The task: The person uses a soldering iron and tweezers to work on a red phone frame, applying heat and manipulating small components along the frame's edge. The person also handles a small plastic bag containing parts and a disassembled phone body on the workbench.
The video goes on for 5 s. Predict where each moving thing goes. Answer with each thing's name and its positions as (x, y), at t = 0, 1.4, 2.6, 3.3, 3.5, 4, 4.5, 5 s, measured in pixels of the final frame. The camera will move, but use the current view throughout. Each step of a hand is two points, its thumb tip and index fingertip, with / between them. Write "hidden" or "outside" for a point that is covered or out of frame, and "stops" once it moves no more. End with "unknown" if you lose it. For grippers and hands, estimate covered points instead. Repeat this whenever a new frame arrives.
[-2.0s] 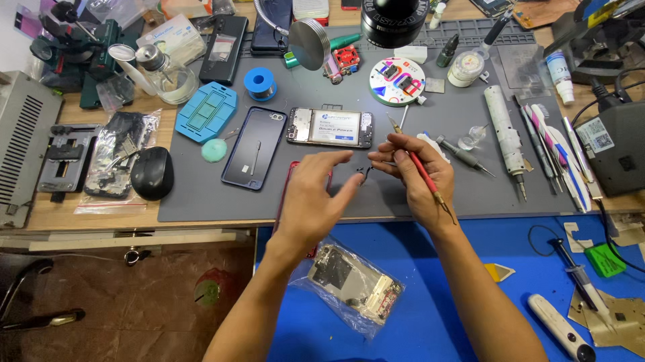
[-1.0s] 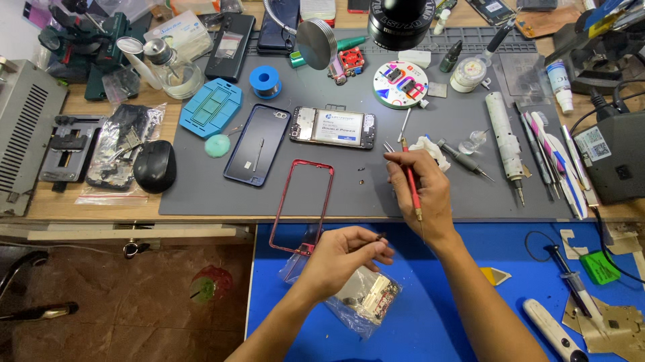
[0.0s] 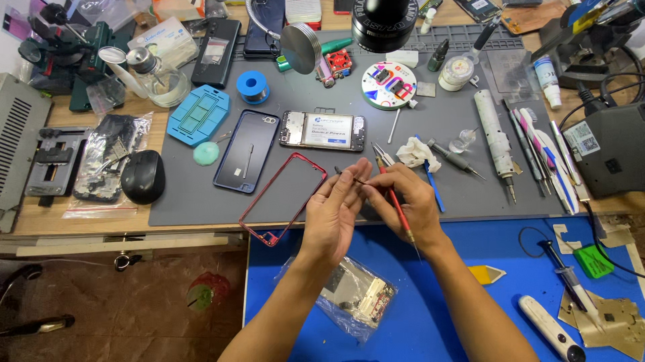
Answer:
red-handled precision knife: (398, 207) (395, 194) (389, 202) (395, 202) (394, 200) (393, 200) (396, 198) (401, 199)
left hand: (349, 174)/(357, 166) (338, 181)/(340, 169) (351, 193)/(333, 162) (357, 195)/(341, 164) (352, 191)/(342, 166) (351, 189)/(338, 167) (346, 188)/(336, 168) (343, 185)/(339, 171)
right hand: (364, 188)/(366, 184) (363, 189)/(366, 166) (354, 198)/(357, 184) (362, 187)/(362, 187) (364, 181)/(361, 184) (362, 183)/(360, 186) (366, 177)/(362, 185) (370, 176)/(367, 180)

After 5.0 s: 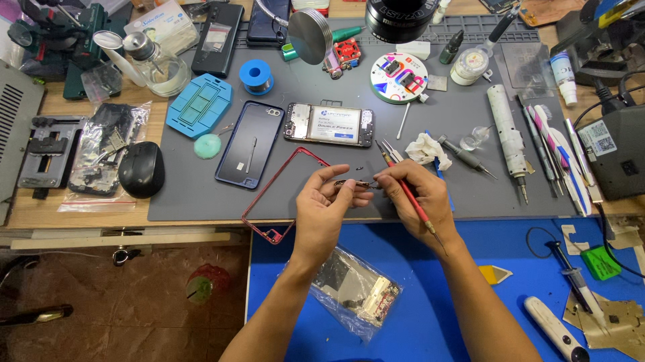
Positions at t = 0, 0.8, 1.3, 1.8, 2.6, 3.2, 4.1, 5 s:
red phone frame: (287, 195) (287, 195) (287, 195) (327, 191) (331, 240) (341, 245) (338, 257) (337, 255)
red-handled precision knife: (412, 199) (445, 187) (486, 212) (469, 229) (435, 259) (418, 253) (395, 269) (385, 264)
small black flex cable: (357, 183) (380, 180) (396, 178) stops
left hand: (351, 183)/(347, 168) (353, 192)/(353, 173) (287, 246)/(240, 204) (278, 255)/(226, 173) (296, 183)/(335, 177) (304, 189)/(343, 190) (310, 196)/(351, 189) (305, 205)/(328, 195)
right hand: (380, 174)/(377, 178) (427, 165)/(417, 153) (451, 180)/(462, 179) (440, 207)/(438, 185) (406, 240)/(400, 221) (386, 249)/(390, 224) (370, 261)/(365, 248) (367, 258)/(357, 246)

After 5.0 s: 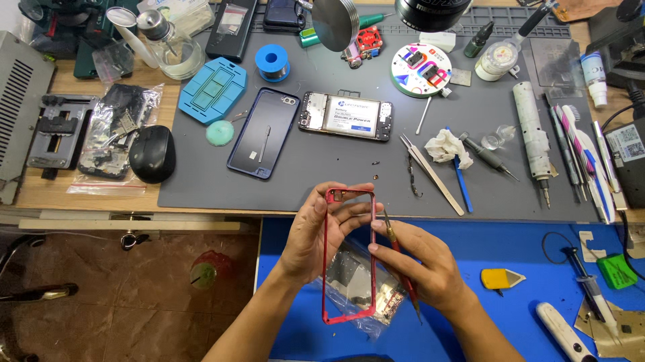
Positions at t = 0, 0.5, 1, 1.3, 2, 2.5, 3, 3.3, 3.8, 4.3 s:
red phone frame: (350, 253) (358, 259) (378, 259) (375, 260) (351, 265) (357, 266) (350, 265) (360, 265) (429, 205) (417, 189)
red-handled precision knife: (401, 265) (412, 271) (428, 273) (428, 275) (415, 279) (421, 279) (412, 278) (413, 276) (446, 262) (460, 252)
left hand: (322, 202)/(345, 192) (326, 196)/(351, 194) (336, 201)/(354, 211) (339, 201)/(356, 211) (334, 200)/(360, 205) (344, 203)/(364, 206) (329, 201)/(349, 196) (328, 201)/(350, 198) (358, 212)/(360, 206) (362, 227)/(365, 225)
right hand: (382, 258)/(373, 246) (383, 259)/(383, 247) (398, 258)/(398, 245) (399, 258)/(399, 247) (387, 266)/(386, 254) (393, 267)/(393, 253) (382, 268)/(384, 255) (382, 263)/(384, 248) (422, 233)/(417, 228) (430, 221)/(421, 216)

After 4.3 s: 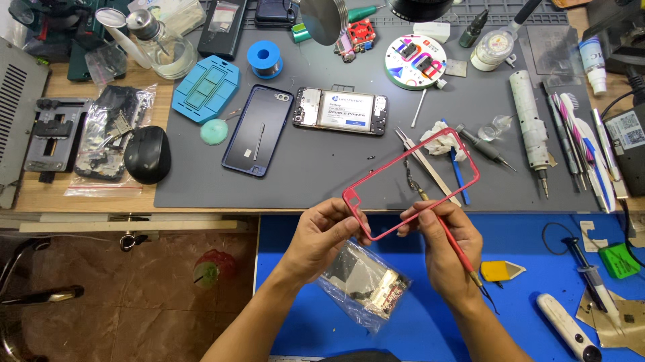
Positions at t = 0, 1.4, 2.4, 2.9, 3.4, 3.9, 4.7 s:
red phone frame: (411, 183) (313, 212) (295, 224) (302, 225) (302, 215) (301, 212) (293, 212)
red-handled precision knife: (455, 245) (500, 159) stops
small clear dropper bottle: (495, 128) (495, 128) (384, 207) (378, 206) (378, 203) (486, 169) (525, 155)
left hand: (356, 222)/(359, 220) (364, 232)/(336, 185) (344, 267)/(328, 204) (350, 270)/(335, 200) (347, 266)/(342, 205) (345, 262)/(336, 201) (340, 261)/(326, 196)
right hand: (425, 214)/(416, 210) (486, 151)/(521, 115) (397, 214)/(386, 198) (396, 211)/(375, 200) (394, 210)/(382, 197) (474, 172)/(502, 156) (517, 160)/(539, 138)

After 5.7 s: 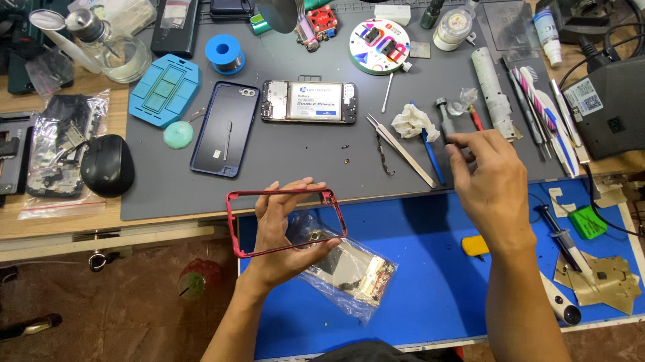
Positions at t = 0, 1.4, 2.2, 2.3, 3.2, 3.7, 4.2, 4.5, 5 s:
red-handled precision knife: (479, 125) (461, 239) (373, 250) stops
right hand: (451, 150)/(449, 138) (427, 217)/(422, 206) (355, 237)/(346, 220) (354, 238)/(346, 220) (355, 237)/(347, 217) (356, 240)/(349, 220) (354, 237)/(347, 218) (355, 238)/(347, 221) (357, 236)/(351, 215)

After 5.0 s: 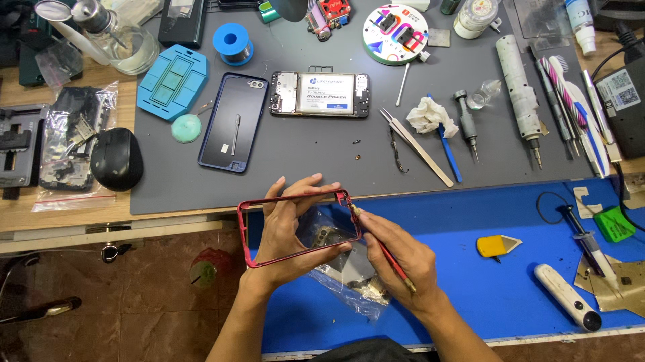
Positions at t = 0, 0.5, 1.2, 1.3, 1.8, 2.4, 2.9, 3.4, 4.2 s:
red phone frame: (298, 227) (298, 215) (298, 196) (297, 197) (297, 192) stops
red-handled precision knife: (386, 252) (397, 250) (421, 197) (416, 190) (406, 184) (399, 195) (398, 167) (401, 185) (393, 201)
left hand: (353, 247)/(331, 190) (353, 245)/(332, 191) (350, 237)/(326, 184) (350, 239)/(325, 184) (347, 235)/(324, 183) stops
right hand: (368, 239)/(362, 217) (375, 235)/(370, 212) (378, 197)/(377, 189) (377, 188)/(375, 183) (365, 186)/(366, 182) (360, 191)/(363, 186) (365, 175)/(363, 172) (367, 184)/(367, 181) (353, 193)/(355, 188)

